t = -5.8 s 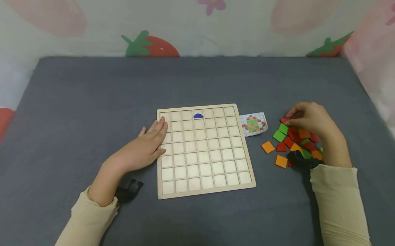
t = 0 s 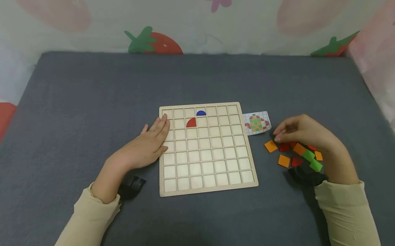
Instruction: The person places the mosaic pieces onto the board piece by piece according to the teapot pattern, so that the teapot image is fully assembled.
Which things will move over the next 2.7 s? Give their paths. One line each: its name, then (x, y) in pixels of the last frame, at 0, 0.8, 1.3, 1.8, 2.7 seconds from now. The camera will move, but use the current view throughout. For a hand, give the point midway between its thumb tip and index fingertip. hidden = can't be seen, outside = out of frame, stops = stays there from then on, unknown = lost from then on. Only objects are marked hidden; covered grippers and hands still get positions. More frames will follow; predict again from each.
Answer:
orange square tile: (271, 146) (269, 147) (274, 141) (276, 139) (262, 119)

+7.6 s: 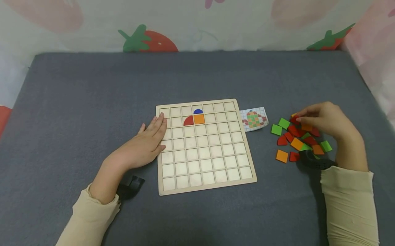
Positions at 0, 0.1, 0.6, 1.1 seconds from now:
red quarter-circle tile: (296, 120) (296, 119) (294, 111) hidden
right hand: (285, 119) (287, 117) (285, 110) unknown

